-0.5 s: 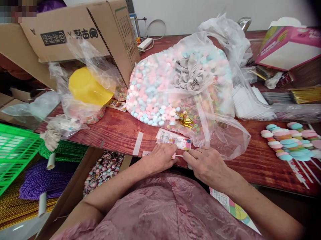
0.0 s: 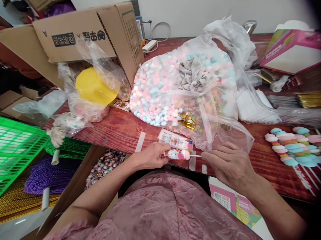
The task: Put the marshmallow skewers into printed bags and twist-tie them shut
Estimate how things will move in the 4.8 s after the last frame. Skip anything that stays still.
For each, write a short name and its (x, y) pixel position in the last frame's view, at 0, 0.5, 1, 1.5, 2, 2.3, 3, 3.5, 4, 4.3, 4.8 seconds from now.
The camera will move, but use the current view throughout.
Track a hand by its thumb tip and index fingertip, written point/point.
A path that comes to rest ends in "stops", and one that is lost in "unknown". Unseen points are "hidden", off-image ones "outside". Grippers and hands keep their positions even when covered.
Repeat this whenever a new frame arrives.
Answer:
marshmallow skewer with pink ends: (174, 154) (177, 158) (172, 163) (171, 154) (166, 146) (170, 149) (171, 156) (155, 162) (145, 169) (144, 174) (160, 170)
clear printed candy bag: (171, 154) (172, 157) (173, 163) (173, 154) (166, 146) (170, 149) (171, 156) (155, 162) (145, 169) (144, 174) (160, 170)
left hand: (167, 159)/(170, 160) (170, 162)/(166, 161) (179, 174)/(176, 168) (182, 161)/(184, 156) (172, 135)/(171, 138) (172, 138)/(175, 140) (169, 146)/(175, 154) (152, 149)/(160, 153) (149, 152)/(156, 155) (153, 159)/(158, 163) (176, 163)/(170, 170)
right hand: (213, 157)/(201, 157) (221, 170)/(208, 167) (207, 171)/(197, 171) (196, 149)/(190, 156) (190, 131)/(193, 118) (176, 140)/(174, 138) (176, 145)/(173, 142) (161, 143)/(159, 143) (161, 143)/(156, 139) (163, 159)/(151, 157) (180, 157)/(180, 163)

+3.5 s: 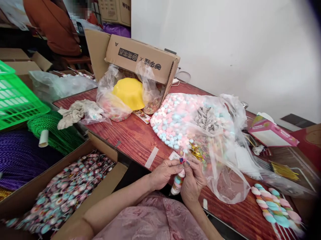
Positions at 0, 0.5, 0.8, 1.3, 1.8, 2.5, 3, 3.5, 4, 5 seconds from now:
marshmallow skewer with pink ends: (178, 180) (168, 185) (166, 190) (173, 191) (174, 190) (177, 189) (177, 182) (178, 176) (177, 180) (191, 188)
clear printed candy bag: (178, 180) (168, 185) (166, 190) (173, 191) (174, 190) (177, 189) (177, 182) (178, 176) (177, 180) (191, 188)
gold twist tie: hidden hidden hidden hidden hidden hidden hidden hidden (246, 175) (207, 180)
left hand: (185, 167)/(183, 173) (179, 169)/(178, 174) (181, 177)/(180, 182) (191, 188)/(183, 193) (185, 178)/(185, 183) (194, 183)/(187, 189) (192, 175)/(193, 180) (189, 170)/(181, 169) (189, 174)/(181, 172) (204, 183)/(201, 184)
right hand: (185, 165)/(183, 164) (188, 165)/(187, 159) (186, 180)/(176, 175) (193, 183)/(191, 189) (192, 178)/(189, 181) (196, 180)/(190, 182) (194, 176)/(190, 177) (250, 182)/(242, 179) (246, 177)/(243, 179) (214, 182)/(210, 181)

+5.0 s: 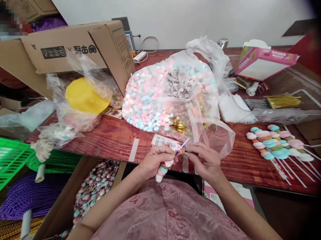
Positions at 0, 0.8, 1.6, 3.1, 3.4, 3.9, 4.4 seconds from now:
marshmallow skewer with pink ends: (164, 169) (162, 168) (159, 172) (151, 176) (165, 171) (191, 163) (165, 167)
clear printed candy bag: (164, 169) (162, 168) (159, 172) (151, 176) (165, 171) (191, 163) (165, 167)
gold twist tie: (182, 153) (182, 150) (167, 154) (168, 182) (168, 174) (167, 162) (166, 152)
left hand: (176, 159)/(176, 160) (172, 157)/(173, 162) (169, 157)/(165, 166) (164, 185)/(164, 184) (170, 165)/(169, 171) (174, 147)/(171, 127) (171, 160)/(166, 161)
right hand: (189, 152)/(184, 152) (188, 156)/(188, 156) (170, 160)/(162, 151) (174, 182)/(172, 187) (176, 157)/(176, 162) (171, 155)/(171, 157) (171, 152)/(167, 154)

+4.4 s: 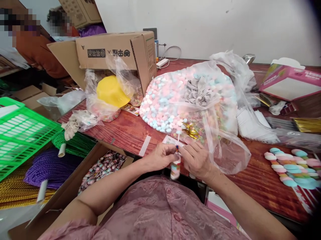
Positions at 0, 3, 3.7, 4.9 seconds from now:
pink and blue marshmallow skewer: (279, 168) (214, 155) (200, 157) (188, 158)
left hand: (182, 160)/(177, 161) (174, 148)/(173, 152) (173, 149)/(173, 150) (177, 154)/(176, 154)
right hand: (183, 153)/(179, 155) (230, 169)/(228, 166) (218, 170)/(214, 166) (209, 168)/(204, 166)

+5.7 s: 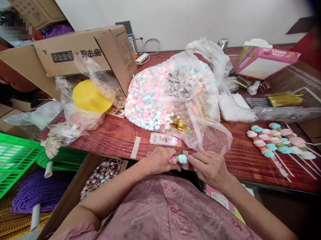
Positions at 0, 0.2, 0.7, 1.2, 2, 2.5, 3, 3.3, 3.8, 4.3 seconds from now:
pink and blue marshmallow skewer: (174, 159) (174, 161) (170, 158) (168, 158) (170, 156) (169, 158) (165, 161) (162, 160) (158, 164) (162, 153)
clear printed candy bag: (172, 160) (173, 161) (171, 157) (168, 158) (170, 156) (169, 158) (165, 161) (162, 160) (158, 164) (162, 153)
left hand: (180, 170)/(172, 159) (181, 170)/(176, 162) (181, 157)/(183, 159) (178, 146)/(177, 150) (168, 144)/(174, 140) (170, 146)/(175, 146) (170, 146)/(172, 152) (172, 146)/(170, 154) (171, 153)/(166, 160) (166, 151)/(163, 159)
right hand: (197, 159)/(187, 158) (187, 162)/(182, 165) (190, 154)/(185, 156) (182, 143)/(174, 136) (175, 143)/(171, 141) (172, 144)/(166, 141) (171, 145)/(167, 145) (172, 140)/(169, 145) (175, 150)/(167, 150) (171, 147)/(170, 152)

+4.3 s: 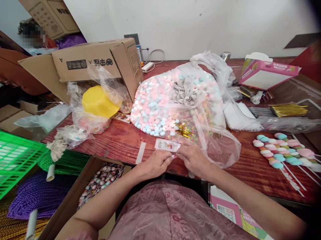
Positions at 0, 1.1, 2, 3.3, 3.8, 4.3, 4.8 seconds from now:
pink and blue marshmallow skewer: (168, 160) (164, 157) (169, 164) (173, 165) (161, 183) (169, 163) (170, 148)
clear printed candy bag: (168, 160) (164, 157) (169, 164) (173, 165) (161, 183) (169, 163) (170, 148)
gold twist tie: hidden (189, 133) (182, 150) (183, 159) (183, 191) (179, 181) (176, 170)
left hand: (173, 158)/(169, 166) (166, 153)/(165, 161) (178, 151)/(177, 155) (182, 161)/(176, 167) (183, 196)/(179, 190) (172, 172)/(172, 166) (181, 151)/(183, 147)
right hand: (178, 154)/(177, 159) (193, 135)/(190, 140) (188, 149)/(183, 146) (180, 162)/(182, 164) (187, 188)/(180, 191) (182, 175)/(181, 178) (177, 160)/(182, 168)

